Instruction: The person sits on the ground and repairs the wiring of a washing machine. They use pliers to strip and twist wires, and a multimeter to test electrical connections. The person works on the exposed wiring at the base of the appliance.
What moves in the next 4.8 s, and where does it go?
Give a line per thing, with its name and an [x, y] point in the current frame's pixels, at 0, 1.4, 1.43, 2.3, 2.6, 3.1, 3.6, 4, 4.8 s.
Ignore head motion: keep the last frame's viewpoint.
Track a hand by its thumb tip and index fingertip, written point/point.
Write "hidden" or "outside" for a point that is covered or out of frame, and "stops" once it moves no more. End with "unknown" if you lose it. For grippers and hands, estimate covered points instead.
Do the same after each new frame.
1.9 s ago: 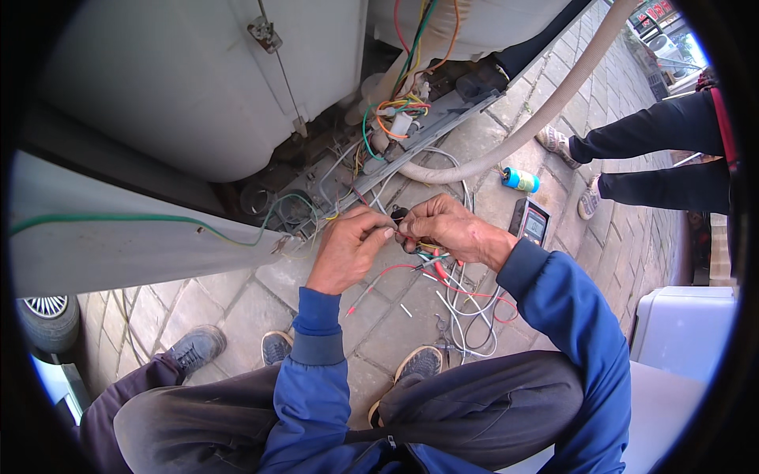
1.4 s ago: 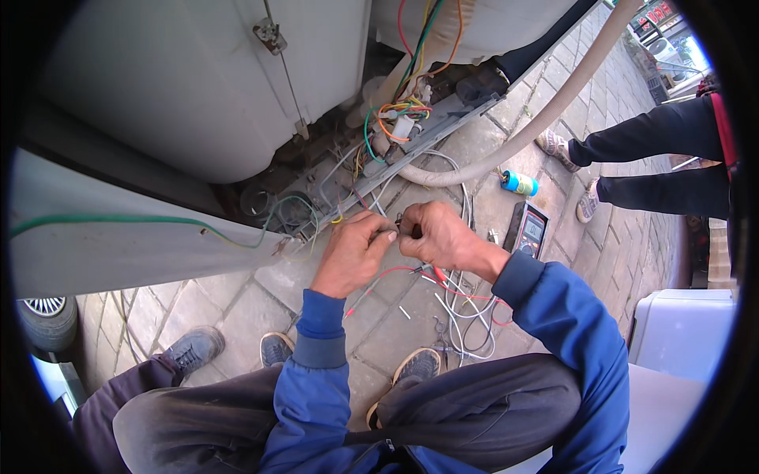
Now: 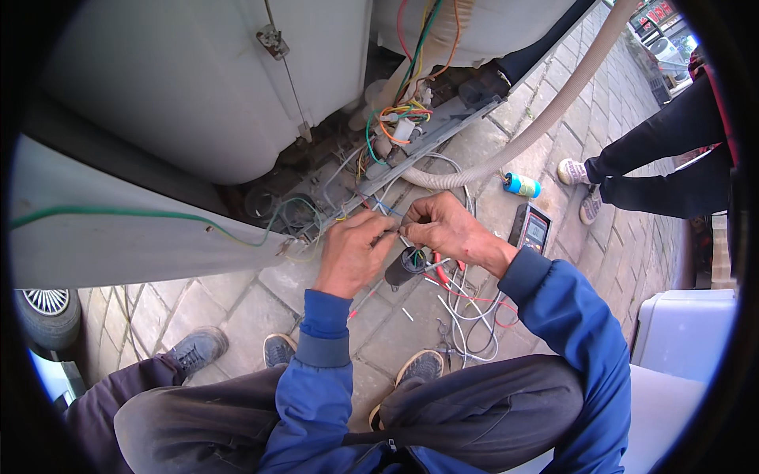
dark grey cylindrical capacitor with leads: [404, 267] [402, 196] [404, 196] hidden hidden [410, 267] [401, 271] [405, 273] [409, 276]
red appliance wire: [368, 204] [362, 199] [363, 198] [365, 203] [375, 205] [377, 217] stops
left hand: [391, 234]/[389, 224] [387, 226]/[382, 224] [387, 225]/[383, 224] [385, 227]/[381, 228] [370, 224]/[374, 225] [383, 227]/[388, 226] [379, 228]/[385, 229] [385, 235]/[390, 235] [400, 244]/[399, 252]
right hand: [407, 235]/[411, 238] [410, 239]/[409, 227] [411, 238]/[409, 227] [408, 239]/[409, 232] [414, 237]/[420, 234] [409, 242]/[405, 254] [408, 251]/[401, 256] [408, 260]/[404, 257] [405, 259]/[407, 250]

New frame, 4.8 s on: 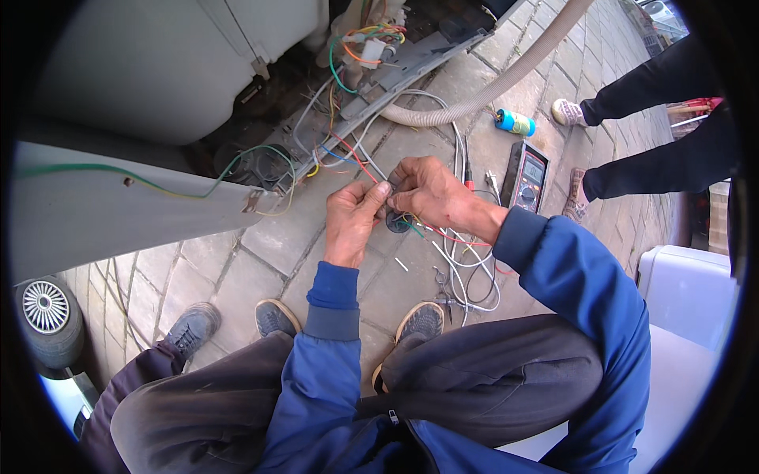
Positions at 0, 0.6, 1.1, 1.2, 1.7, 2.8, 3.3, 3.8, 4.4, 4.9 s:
dark grey cylindrical capacitor with leads: [398, 222] [397, 192] [387, 202] [385, 204] [382, 211] [379, 198] stops
black electrical tape roll: hidden hidden hidden hidden hidden [479, 178] [446, 160] [420, 167] [404, 169] [391, 166]
red appliance wire: [359, 162] [357, 168] [352, 162] [349, 164] [346, 172] [346, 166] [339, 163] [338, 160] stops
left hand: [386, 186]/[386, 195] [368, 180]/[374, 184] [364, 179]/[371, 184] [364, 181]/[370, 183] [366, 189]/[367, 185] [367, 191]/[370, 178] [332, 184]/[333, 174] [327, 172]/[331, 169] [317, 169]/[322, 166] [346, 172]/[343, 171]
right hand: [393, 202]/[395, 193] [397, 180]/[390, 184] [401, 203]/[406, 206] [404, 203]/[407, 207] [407, 201]/[418, 209] [484, 193]/[475, 184] [444, 175]/[448, 165] [422, 182]/[424, 173] [406, 184]/[409, 176] [389, 179]/[399, 173]

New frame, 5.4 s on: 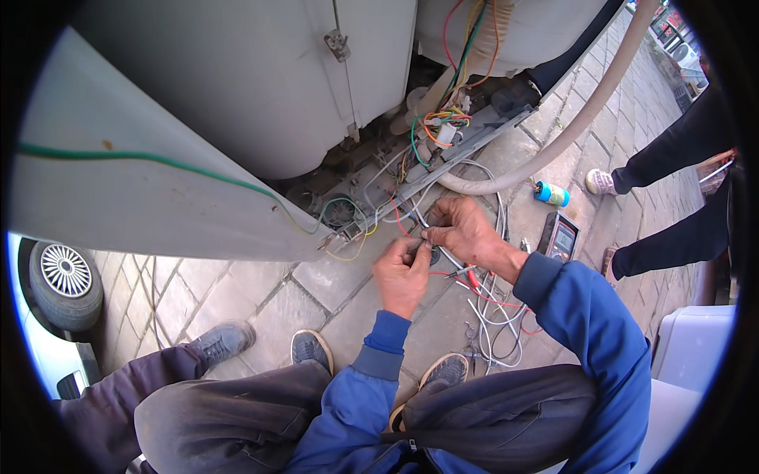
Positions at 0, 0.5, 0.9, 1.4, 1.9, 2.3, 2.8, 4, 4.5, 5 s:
black electrical tape roll: [435, 223] [443, 212] [448, 215] [452, 215] [455, 205] [440, 219] hidden hidden hidden hidden
red appliance wire: [400, 220] [404, 199] [400, 205] stops
left hand: [427, 245]/[423, 248] [422, 233]/[422, 220] [425, 229]/[426, 219] [435, 231]/[433, 224] [431, 227]/[430, 224] [427, 226]/[427, 221] [428, 233]/[429, 225] [429, 234]/[430, 225] [426, 234]/[426, 226] [422, 235]/[426, 228]
right hand: [428, 234]/[434, 231] [442, 228]/[444, 224] [446, 232]/[449, 225] [446, 227]/[449, 225] [450, 212]/[459, 217] [447, 230]/[446, 218] [449, 242]/[451, 234] [443, 235]/[447, 237] [443, 233]/[446, 232] [448, 247]/[449, 237]

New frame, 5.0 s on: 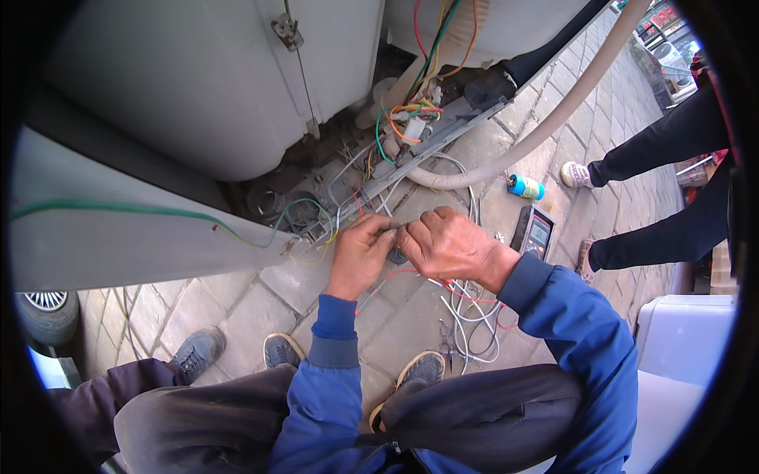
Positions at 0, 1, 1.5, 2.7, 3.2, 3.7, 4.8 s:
black electrical tape roll: hidden hidden hidden [421, 226] [418, 184] [411, 193] [412, 193]
left hand: [391, 234]/[395, 227] [380, 234]/[384, 226] [397, 218]/[396, 210] [396, 221]/[396, 213] [404, 206]/[404, 203] [394, 203]/[394, 199] [397, 208]/[399, 202]
right hand: [418, 247]/[420, 237] [414, 240]/[412, 228] [407, 214]/[409, 218] [412, 221]/[414, 232] [409, 181]/[419, 192] [412, 189]/[406, 195] [411, 189]/[408, 195]

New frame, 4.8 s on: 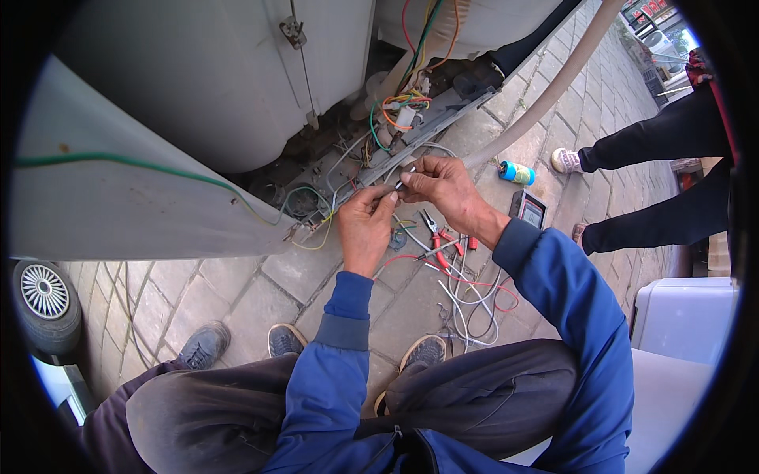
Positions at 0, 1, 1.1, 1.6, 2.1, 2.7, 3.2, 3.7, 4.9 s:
left hand: [392, 194]/[394, 189] [396, 195]/[396, 189] [396, 195]/[396, 190] [396, 196]/[396, 191] [398, 201]/[398, 194] [389, 201]/[395, 188] [389, 198]/[396, 183] [378, 197]/[381, 188] [375, 196]/[370, 177]
right hand: [405, 175]/[402, 181] [402, 175]/[414, 191] [402, 176]/[415, 194] [407, 185]/[408, 189] [414, 191]/[421, 198] [407, 188]/[411, 196] [404, 194]/[407, 201] [402, 189]/[409, 200] [407, 200]/[406, 190]

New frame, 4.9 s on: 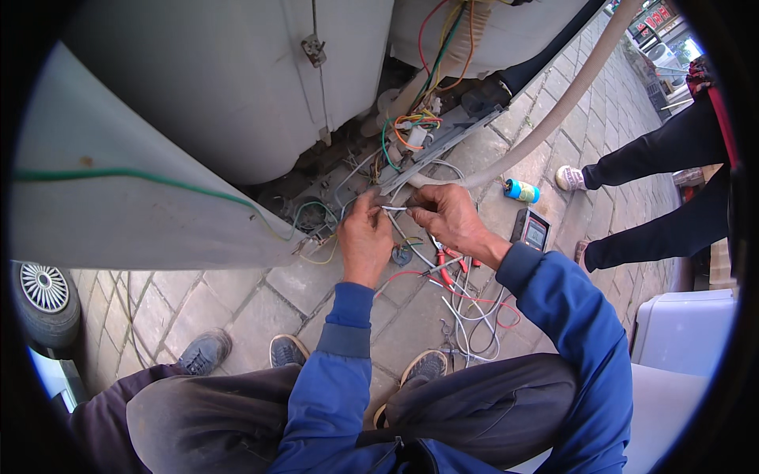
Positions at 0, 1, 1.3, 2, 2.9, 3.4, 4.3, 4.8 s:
black electrical tape roll: [417, 206] [435, 211] [435, 220] [435, 213] [426, 232] hidden hidden hidden
red appliance wire: hidden hidden [372, 198] [364, 206] [364, 204] [389, 236] stops
left hand: [383, 212]/[379, 193] [404, 219]/[405, 210] [405, 220]/[405, 213] [411, 226]/[413, 218] [406, 226]/[407, 218] [387, 216]/[385, 209] [396, 216]/[396, 208] [385, 219]/[386, 210]
right hand: [415, 217]/[414, 207] [432, 223]/[440, 221] [431, 203]/[432, 219] [426, 225]/[436, 228] [415, 217]/[417, 230] [456, 211]/[460, 214] [418, 217]/[423, 211] [399, 208]/[402, 222]

